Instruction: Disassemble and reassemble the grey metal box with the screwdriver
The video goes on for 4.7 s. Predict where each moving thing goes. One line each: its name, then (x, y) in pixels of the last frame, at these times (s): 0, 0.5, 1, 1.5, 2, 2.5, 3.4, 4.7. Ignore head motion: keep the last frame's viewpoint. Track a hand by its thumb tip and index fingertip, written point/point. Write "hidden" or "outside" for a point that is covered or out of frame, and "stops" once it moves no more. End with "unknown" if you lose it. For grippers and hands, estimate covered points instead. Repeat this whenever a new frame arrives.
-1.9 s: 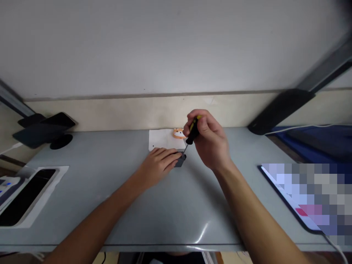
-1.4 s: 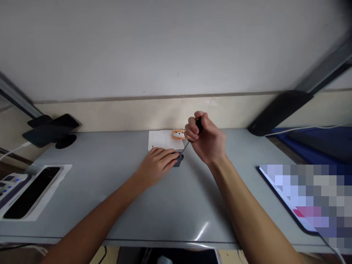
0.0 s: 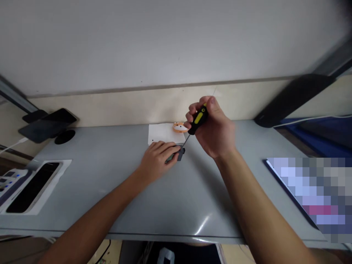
black and yellow screwdriver: (195, 125) (199, 127) (195, 130) (197, 127) (199, 127) (202, 123) (201, 125) (203, 131)
left hand: (177, 153)/(180, 150) (176, 153)/(180, 149) (177, 154)/(181, 149) (177, 154)/(181, 150) (177, 155)/(181, 150) (179, 153)/(181, 150) (155, 141)/(155, 142) (166, 151)/(169, 144)
right hand: (216, 92)/(203, 108) (223, 90)/(205, 111) (206, 99)/(204, 111) (215, 96)/(206, 109) (225, 89)/(209, 107) (227, 89)/(216, 106) (224, 98)/(218, 108) (198, 113)/(203, 119)

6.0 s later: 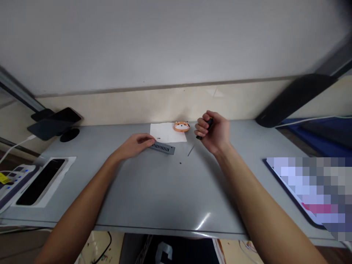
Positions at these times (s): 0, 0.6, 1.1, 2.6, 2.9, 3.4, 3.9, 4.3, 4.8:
black and yellow screwdriver: (201, 134) (200, 127) (184, 129) (182, 132) (182, 134) (183, 134) (180, 132) (168, 126) (172, 128)
grey metal box with circuit board: (162, 148) (168, 154) (170, 155) (170, 156) (173, 157) stops
left hand: (156, 141)/(156, 144) (164, 145)/(161, 154) (163, 143)/(164, 145) (162, 149)/(164, 150) (163, 149)/(166, 151) stops
right hand: (206, 112)/(210, 121) (213, 110)/(214, 116) (192, 119)/(200, 120) (206, 106)/(200, 125) (200, 108)/(199, 125) (203, 106)/(200, 125) (198, 108)/(192, 123) (184, 94)/(172, 114) (185, 105)/(178, 117)

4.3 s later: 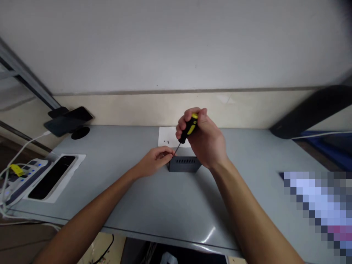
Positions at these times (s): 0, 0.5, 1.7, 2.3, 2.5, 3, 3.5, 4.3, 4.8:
black and yellow screwdriver: (187, 132) (190, 134) (189, 132) (194, 131) (193, 131) (204, 126) (216, 125) (226, 124) (209, 139)
left hand: (174, 155)/(177, 157) (174, 155)/(177, 158) (175, 154)/(177, 158) (173, 156)/(175, 155) (174, 158)/(176, 156) (170, 150)/(171, 150) (164, 143)/(164, 143) (169, 149)/(171, 145) (174, 162)/(177, 154)
right hand: (208, 101)/(191, 119) (208, 111)/(197, 123) (208, 112)/(191, 117) (219, 108)/(193, 114) (217, 109)/(192, 114) (234, 105)/(207, 109) (237, 108)/(217, 110) (240, 108)/(220, 111) (200, 134)/(197, 142)

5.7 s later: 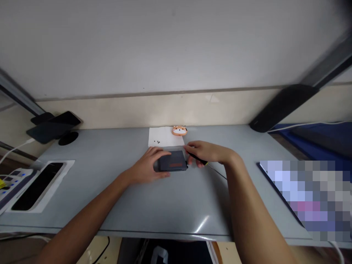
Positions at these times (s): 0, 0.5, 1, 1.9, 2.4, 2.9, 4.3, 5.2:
black and yellow screwdriver: (202, 161) (189, 146) (192, 146) (189, 138) (186, 138) (180, 134) (179, 140) (179, 136)
grey metal box cover: (172, 160) (173, 160) (183, 160) (209, 155) stops
left hand: (168, 173)/(172, 155) (170, 175)/(172, 154) (166, 176)/(169, 146) (161, 168)/(167, 153) (165, 166)/(169, 156) (164, 160)/(163, 160) (168, 167)/(168, 168) (169, 167)/(168, 169)
right hand: (181, 149)/(188, 157) (177, 144)/(184, 152) (185, 155)/(188, 151) (187, 118)/(187, 132) (192, 114)/(187, 127) (194, 115)/(185, 126) (181, 123)/(179, 134) (187, 119)/(181, 127)

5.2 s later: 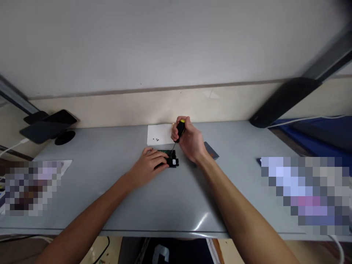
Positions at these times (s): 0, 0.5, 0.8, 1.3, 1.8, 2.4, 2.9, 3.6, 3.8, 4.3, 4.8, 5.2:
left hand: (168, 165)/(167, 167) (168, 165)/(168, 167) (169, 165)/(168, 166) (169, 163)/(168, 164) (168, 163)/(168, 164) (168, 163)/(168, 164) (168, 163)/(168, 165) (169, 135)/(169, 138) (170, 136)/(170, 140) (167, 163)/(170, 156) stops
right hand: (186, 116)/(180, 123) (184, 120)/(181, 125) (178, 121)/(179, 126) (186, 116)/(182, 124) (180, 119)/(183, 124) (179, 122)/(182, 125) (183, 119)/(183, 125) (181, 123)/(176, 129) (187, 118)/(178, 125) (182, 120)/(177, 129) (183, 118)/(184, 124) (189, 115)/(181, 125)

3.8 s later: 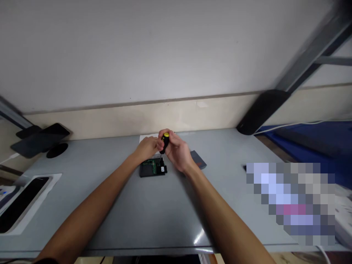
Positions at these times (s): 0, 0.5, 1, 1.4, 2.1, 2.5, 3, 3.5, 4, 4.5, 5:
left hand: (161, 146)/(161, 150) (156, 173)/(159, 166) stops
right hand: (169, 130)/(163, 137) (165, 131)/(161, 140) (166, 130)/(168, 136) (171, 127)/(165, 136) (165, 128)/(164, 134) (167, 131)/(164, 134) (164, 132)/(162, 138) stops

